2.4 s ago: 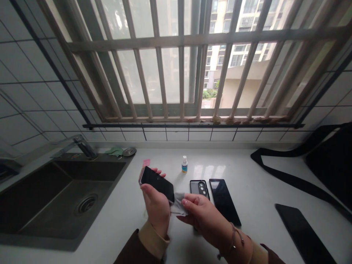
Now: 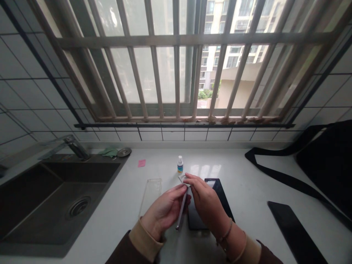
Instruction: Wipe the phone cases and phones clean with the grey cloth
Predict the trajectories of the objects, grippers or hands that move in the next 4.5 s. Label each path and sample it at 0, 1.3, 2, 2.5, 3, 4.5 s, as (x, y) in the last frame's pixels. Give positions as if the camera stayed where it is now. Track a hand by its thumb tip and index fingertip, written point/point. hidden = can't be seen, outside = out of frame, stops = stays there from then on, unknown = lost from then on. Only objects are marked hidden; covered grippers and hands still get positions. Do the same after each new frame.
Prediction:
pale pink smartphone: (181, 208) (159, 184) (170, 185) (174, 196) (177, 200) (165, 189)
grey cloth: (183, 179) (168, 193) (188, 195) (201, 177) (176, 195) (170, 205)
left hand: (187, 188)/(190, 186) (154, 173)/(164, 174) (156, 172)/(171, 169) (165, 175)/(181, 178) (170, 176)/(180, 174) (155, 175)/(167, 174)
right hand: (193, 186)/(183, 182) (186, 207)/(169, 199) (186, 188)/(181, 190) (203, 179)/(199, 175) (183, 205)/(170, 197) (178, 218)/(164, 215)

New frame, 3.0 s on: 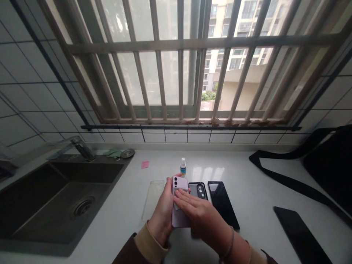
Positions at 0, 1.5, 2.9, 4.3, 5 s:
pale pink smartphone: (180, 202) (169, 191) (153, 192) (156, 198) (156, 198)
grey cloth: (179, 197) (174, 207) (178, 206) (201, 186) (197, 184)
black-rimmed translucent phone case: (198, 193) (198, 193) (198, 193) (198, 193) (196, 206)
left hand: (173, 178)/(183, 176) (159, 177)/(170, 176) (160, 180)/(151, 181) (179, 181)/(172, 182) (186, 187)/(186, 192)
right hand: (187, 207)/(173, 199) (181, 221)/(167, 218) (185, 211)/(176, 208) (208, 184)/(202, 181) (200, 178)/(196, 179)

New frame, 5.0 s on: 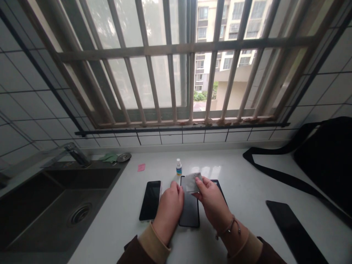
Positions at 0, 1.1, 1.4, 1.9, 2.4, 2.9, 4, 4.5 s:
grey cloth: (191, 183) (201, 175) (188, 181) (186, 181) (181, 192) (176, 204) (182, 187) (173, 206)
black-rimmed translucent phone case: (190, 205) (185, 197) (189, 204) (188, 203) (182, 197) (179, 191) (183, 202) (174, 191)
left hand: (181, 188)/(182, 192) (176, 178)/(192, 180) (185, 183)/(197, 181) (185, 183)/(197, 183) (179, 179)/(189, 183) (173, 178)/(187, 181) (182, 181)/(191, 180) (170, 178)/(180, 180)
right hand: (194, 177)/(191, 179) (204, 175)/(201, 174) (192, 187)/(185, 181) (192, 188)/(184, 184) (186, 198)/(178, 197) (185, 207)/(174, 208) (188, 194)/(176, 188) (180, 211)/(167, 209)

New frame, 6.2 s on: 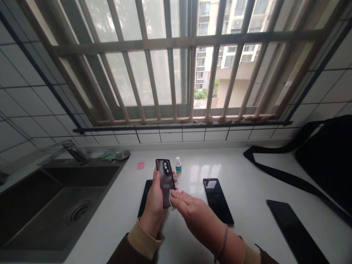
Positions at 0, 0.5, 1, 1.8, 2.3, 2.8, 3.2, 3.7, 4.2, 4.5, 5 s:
grey cloth: (172, 199) (186, 180) (183, 182) (195, 176) (186, 183) (188, 181) (184, 189) (179, 203) (191, 186) (203, 174) (201, 177)
black-rimmed translucent phone case: (166, 183) (185, 198) (185, 198) (184, 197) (186, 203) (184, 198) (180, 193) (171, 185) (181, 199) (188, 207) (183, 202)
left hand: (160, 171)/(170, 171) (182, 182)/(184, 173) unknown
right hand: (183, 207)/(169, 199) (194, 191)/(183, 179) (194, 192)/(180, 181) (200, 179)/(194, 172) (192, 185)/(183, 178) (194, 187)/(186, 182) (190, 192)/(181, 193) (185, 201)/(176, 204) (196, 180)/(190, 181) (206, 173)/(202, 170) (201, 174)/(195, 176)

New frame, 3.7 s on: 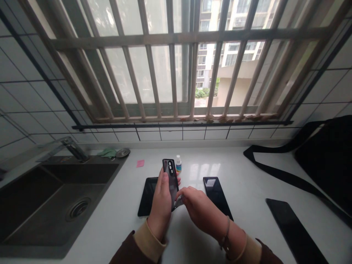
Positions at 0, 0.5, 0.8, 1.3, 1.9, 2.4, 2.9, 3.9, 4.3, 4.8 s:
grey cloth: (179, 201) (191, 184) (203, 172) (202, 175) (193, 180) (184, 192) (181, 196) (196, 179) (197, 180) (188, 180)
black-rimmed translucent phone case: (171, 183) (181, 197) (188, 205) (183, 200) (184, 195) (171, 189) (166, 187) (170, 187) (182, 202) (179, 205)
right hand: (186, 199)/(177, 202) (196, 178)/(190, 180) (206, 172)/(202, 169) (202, 172)/(196, 174) (193, 179)/(188, 173) (183, 188)/(176, 185) (178, 192)/(174, 195) (197, 174)/(194, 173) (196, 174)/(191, 176) (192, 182)/(185, 179)

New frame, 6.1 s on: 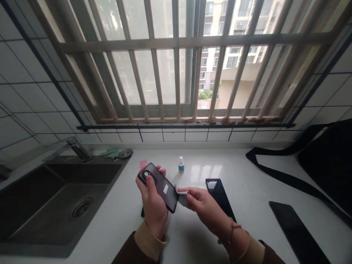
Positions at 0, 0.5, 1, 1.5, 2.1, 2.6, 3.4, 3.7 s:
grey cloth: (183, 197) (181, 207) (190, 179) (173, 198) (191, 196) (182, 190) (186, 202) (180, 197)
black-rimmed translucent phone case: (159, 188) (158, 187) (187, 209) (171, 195) (177, 199) (183, 212) (170, 193) (170, 193)
left hand: (148, 174)/(147, 168) (145, 173)/(149, 169) (180, 176)/(191, 175) (161, 174)/(173, 175) (169, 173)/(181, 178) (179, 177)/(187, 180) (155, 169)/(165, 166) (155, 171)/(165, 167)
right hand: (182, 193)/(175, 191) (181, 201)/(174, 204) (197, 186)/(188, 175) (183, 210)/(168, 203) (195, 185)/(187, 187) (190, 197)/(176, 187) (194, 200)/(184, 198) (188, 204)/(175, 196)

